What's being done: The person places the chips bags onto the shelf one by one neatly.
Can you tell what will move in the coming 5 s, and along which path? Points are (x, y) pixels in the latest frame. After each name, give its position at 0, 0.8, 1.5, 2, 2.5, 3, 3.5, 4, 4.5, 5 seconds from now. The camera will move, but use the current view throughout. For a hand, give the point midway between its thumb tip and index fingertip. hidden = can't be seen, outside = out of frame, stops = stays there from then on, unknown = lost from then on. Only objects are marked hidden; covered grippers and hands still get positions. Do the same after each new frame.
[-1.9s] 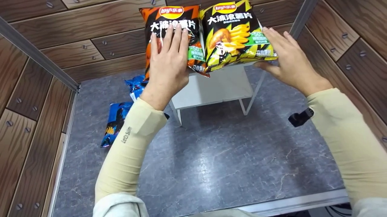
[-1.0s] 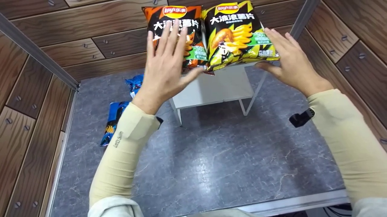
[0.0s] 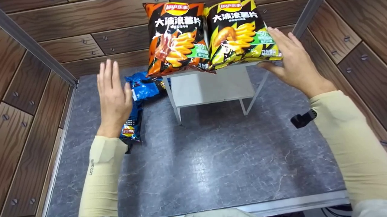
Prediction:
blue Lay's chips bag: (129, 122) (129, 122) (123, 122) (122, 126) (124, 127) (127, 123) (134, 127) (147, 142) (158, 142) (160, 137)
left hand: (129, 77) (135, 119) (138, 130) (136, 132) (129, 134) (121, 129) (124, 124) (141, 121) (157, 117) (157, 109)

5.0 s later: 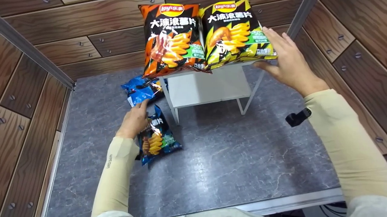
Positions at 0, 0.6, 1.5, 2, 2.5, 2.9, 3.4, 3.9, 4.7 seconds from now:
blue Lay's chips bag: (155, 136) (154, 133) (153, 131) (151, 131) (147, 132) (149, 141) (165, 139) (184, 133) (211, 112)
left hand: (155, 110) (164, 128) (169, 139) (158, 137) (149, 138) (151, 142) (164, 141) (182, 134) (203, 114)

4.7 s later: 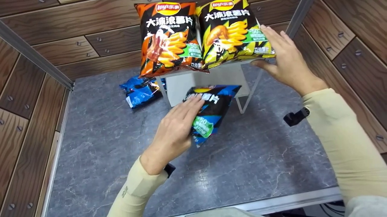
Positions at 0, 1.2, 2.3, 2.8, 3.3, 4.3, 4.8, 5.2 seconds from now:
blue Lay's chips bag: (209, 112) (220, 89) (227, 81) stops
left hand: (201, 114) (233, 95) (239, 88) (232, 96) (209, 117) (152, 109) (155, 101) (153, 98)

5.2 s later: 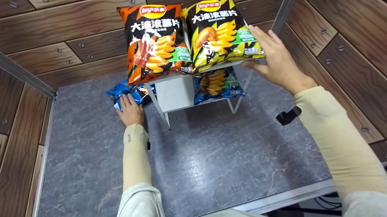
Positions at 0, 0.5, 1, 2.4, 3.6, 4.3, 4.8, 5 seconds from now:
blue Lay's chips bag: (129, 95) (129, 97) (129, 98) (132, 109) (139, 118) (144, 122) (141, 124) (141, 124)
left hand: (143, 103) (148, 108) (140, 111) (146, 120) (141, 134) (143, 134) (136, 140) (130, 139)

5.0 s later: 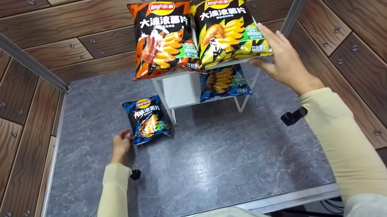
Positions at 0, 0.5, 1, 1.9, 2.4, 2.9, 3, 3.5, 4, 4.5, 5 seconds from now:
blue Lay's chips bag: (147, 119) (147, 119) (145, 119) (144, 121) (142, 120) (142, 127) (143, 129) (144, 134) (160, 134) (173, 119) (184, 100)
left hand: (137, 133) (158, 115) (170, 124) (158, 125) (150, 128) (144, 133) (145, 135) (146, 139) (159, 137) (169, 121) (180, 104)

